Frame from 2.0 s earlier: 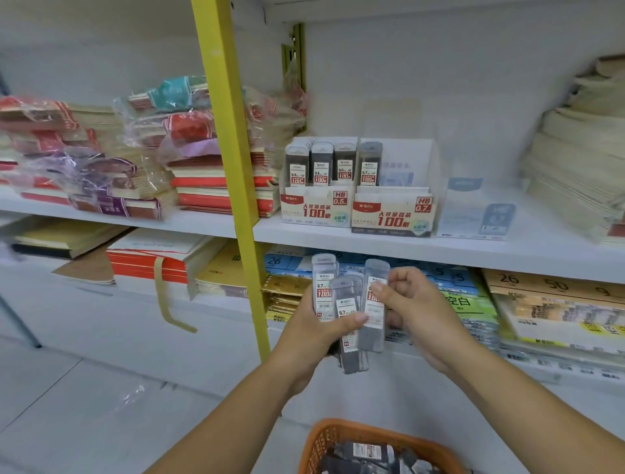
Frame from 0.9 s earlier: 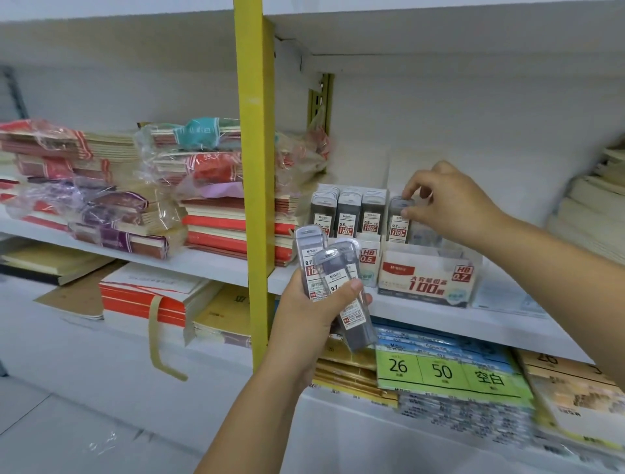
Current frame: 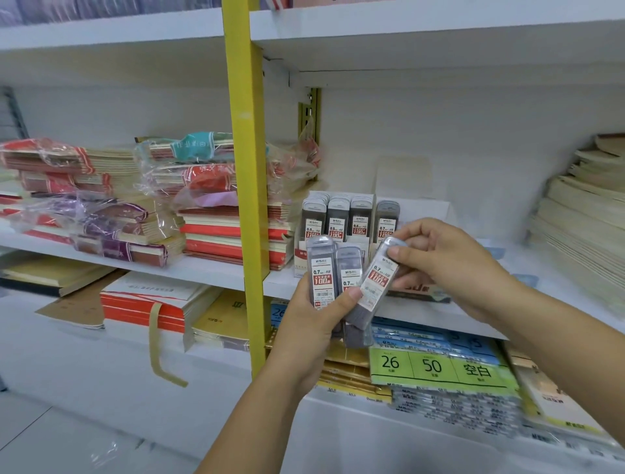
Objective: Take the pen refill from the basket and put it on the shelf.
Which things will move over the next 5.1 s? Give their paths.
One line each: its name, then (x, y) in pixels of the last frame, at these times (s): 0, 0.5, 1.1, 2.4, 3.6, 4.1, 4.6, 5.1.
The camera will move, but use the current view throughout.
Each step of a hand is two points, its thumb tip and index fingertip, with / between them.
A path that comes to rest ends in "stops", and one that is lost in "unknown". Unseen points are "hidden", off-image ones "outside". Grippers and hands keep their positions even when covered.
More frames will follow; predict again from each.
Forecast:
pencil lead refill case, grey cap: (377, 281) (413, 211) (409, 227) hidden hidden hidden hidden hidden
pencil lead refill case, grey cap: (352, 291) (343, 284) (354, 287) (411, 226) (400, 230) stops
pencil lead refill case, white cap: hidden hidden hidden (347, 287) (363, 192) (335, 224) stops
pencil lead refill case, grey cap: (322, 278) (311, 271) (322, 272) (323, 278) (297, 271) (283, 272) (311, 273) (415, 193)
pencil lead refill case, grey cap: hidden hidden hidden hidden hidden hidden (292, 268) (315, 283)
left hand: (363, 292)/(352, 266) (348, 278)/(344, 261) (362, 282)/(348, 263) (350, 282)/(341, 264) (306, 263)/(318, 265) (289, 267)/(293, 255) (317, 271)/(316, 258) (322, 273)/(331, 266)
right hand: (386, 248)/(389, 243) (413, 191)/(417, 181) (413, 193)/(406, 190) (408, 203)/(412, 198) (379, 165)/(384, 162) (335, 208)/(332, 199) (312, 235)/(310, 223) (425, 163)/(425, 151)

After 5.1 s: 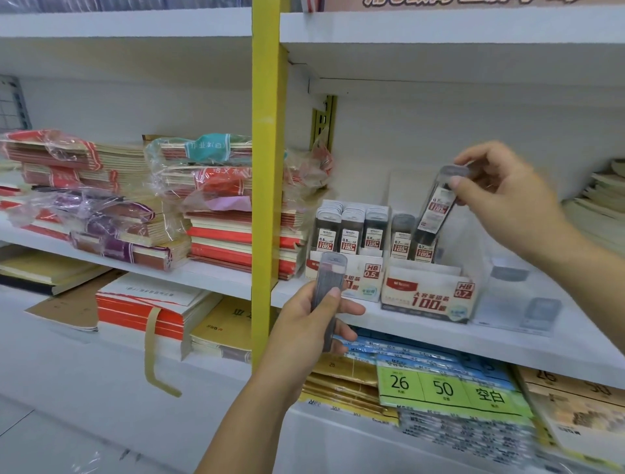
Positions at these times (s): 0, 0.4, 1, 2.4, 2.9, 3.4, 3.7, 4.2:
pencil lead refill case, grey cap: (436, 208) (434, 229) (429, 243) stops
pencil lead refill case, grey cap: (328, 296) (336, 299) (356, 296) (452, 243) stops
left hand: (336, 287)/(347, 280) (344, 291)/(353, 282) (365, 293)/(372, 282) (413, 300)/(412, 254) (397, 327)/(400, 297) outside outside outside
right hand: (451, 177)/(453, 165) (437, 207)/(437, 196) (427, 217)/(418, 212) (449, 223)/(451, 215) (487, 242)/(473, 236) outside outside outside

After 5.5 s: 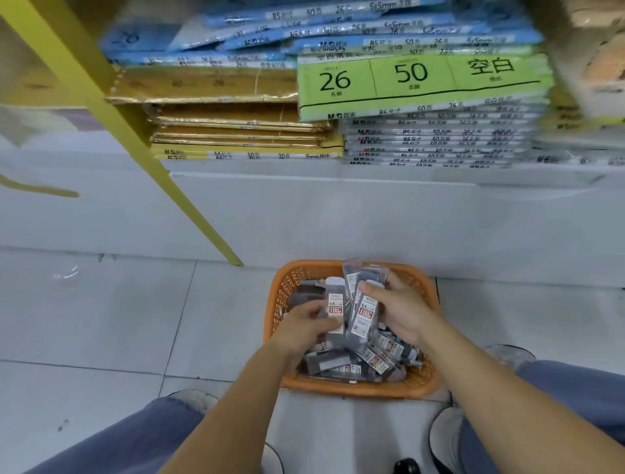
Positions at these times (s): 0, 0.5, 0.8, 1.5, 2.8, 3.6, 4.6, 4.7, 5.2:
pencil lead refill case, white cap: (364, 315) (360, 297) (351, 244) hidden hidden hidden hidden hidden hidden
pencil lead refill case, white cap: hidden hidden (314, 194) outside hidden hidden hidden outside hidden
pencil lead refill case, white cap: (335, 310) (317, 284) (275, 210) outside hidden hidden outside outside outside
left hand: (343, 320)/(341, 306) (358, 292)/(364, 284) (348, 240)/(352, 215) outside unknown
right hand: (356, 289)/(358, 272) (349, 246)/(345, 233) (351, 197)/(345, 184) unknown

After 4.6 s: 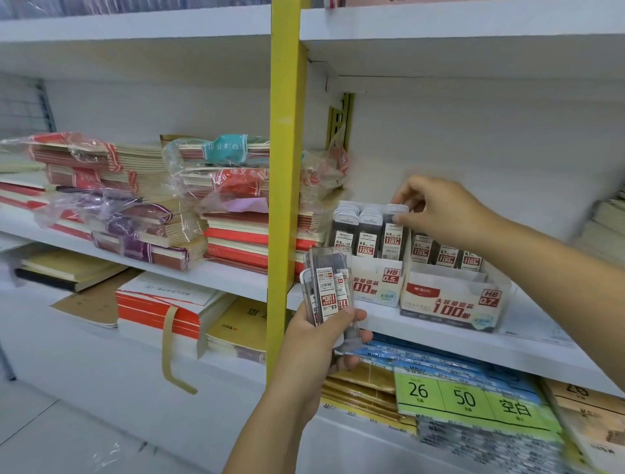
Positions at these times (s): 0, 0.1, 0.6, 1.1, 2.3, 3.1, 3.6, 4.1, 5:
pencil lead refill case, grey cap: (343, 291) (342, 290) (364, 300) (382, 317) (446, 221) (429, 249) stops
pencil lead refill case, grey cap: hidden hidden hidden hidden (351, 293) (367, 301) (418, 307) (415, 303) (449, 251)
pencil lead refill case, white cap: (326, 292) (325, 291) (344, 298) (355, 310) (334, 293) (346, 299) (359, 313) (345, 297) (376, 306)
pencil lead refill case, white cap: (309, 296) (308, 295) (324, 301) (333, 312) (319, 299) (328, 303) (340, 316) (330, 305) (349, 314)
left hand: (350, 304)/(343, 294) (350, 304)/(343, 295) (369, 314)/(365, 297) (383, 334)/(382, 307) (356, 308)/(352, 293) (369, 316)/(367, 299) (387, 334)/(389, 316) (370, 315)/(369, 307) (380, 323)/(387, 301)
right hand: (390, 216)/(392, 206) (393, 214)/(393, 210) (377, 266)/(376, 243) (382, 308)/(392, 299) (450, 197)/(456, 188) (435, 220)/(428, 203) (411, 287)/(398, 273) (440, 290)/(433, 272) (429, 221)/(425, 206)

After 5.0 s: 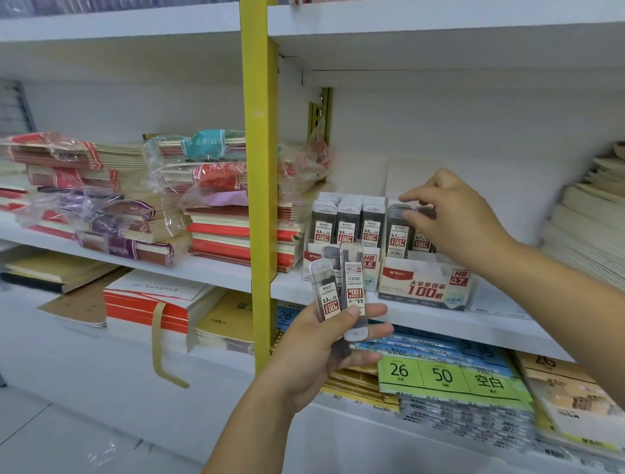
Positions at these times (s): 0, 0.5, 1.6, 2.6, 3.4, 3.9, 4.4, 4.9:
pencil lead refill case, white cap: (354, 290) (374, 286) (371, 226) hidden (371, 230) stops
pencil lead refill case, white cap: (328, 298) (314, 296) (308, 291) (378, 199) (347, 227) stops
pencil lead refill case, grey cap: (333, 257) hidden (298, 264) (311, 288) (314, 291) (383, 233) (401, 235) (401, 235)
left hand: (356, 305)/(364, 284) (354, 309)/(363, 293) (320, 292)/(321, 279) (316, 283)/(334, 285) (318, 286)/(322, 275) (360, 280)/(364, 266) (382, 317)/(375, 279) (362, 334)/(365, 307)
right hand: (402, 208)/(399, 194) (394, 271)/(402, 252) (366, 215)/(369, 200) (390, 180)/(397, 166) (373, 206)/(370, 200) (406, 200)/(403, 184) (410, 215)/(400, 201) (456, 239)/(437, 223)

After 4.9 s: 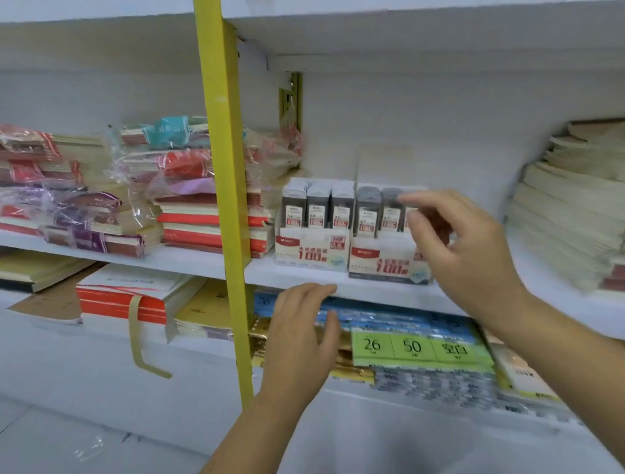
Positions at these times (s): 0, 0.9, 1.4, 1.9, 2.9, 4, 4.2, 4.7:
bunch of lead refill cases: hidden hidden outside outside outside (383, 379) (355, 362) (325, 300)
pencil lead refill case, grey cap: hidden outside outside outside outside (406, 406) (388, 381) (416, 183)
left hand: (332, 311)/(335, 286) outside outside outside outside (412, 391)/(406, 364) (395, 367)/(380, 333) (341, 289)/(331, 276)
right hand: (411, 214)/(394, 200) outside outside outside outside (422, 364)/(428, 343) (399, 341)/(403, 331) (428, 162)/(449, 147)

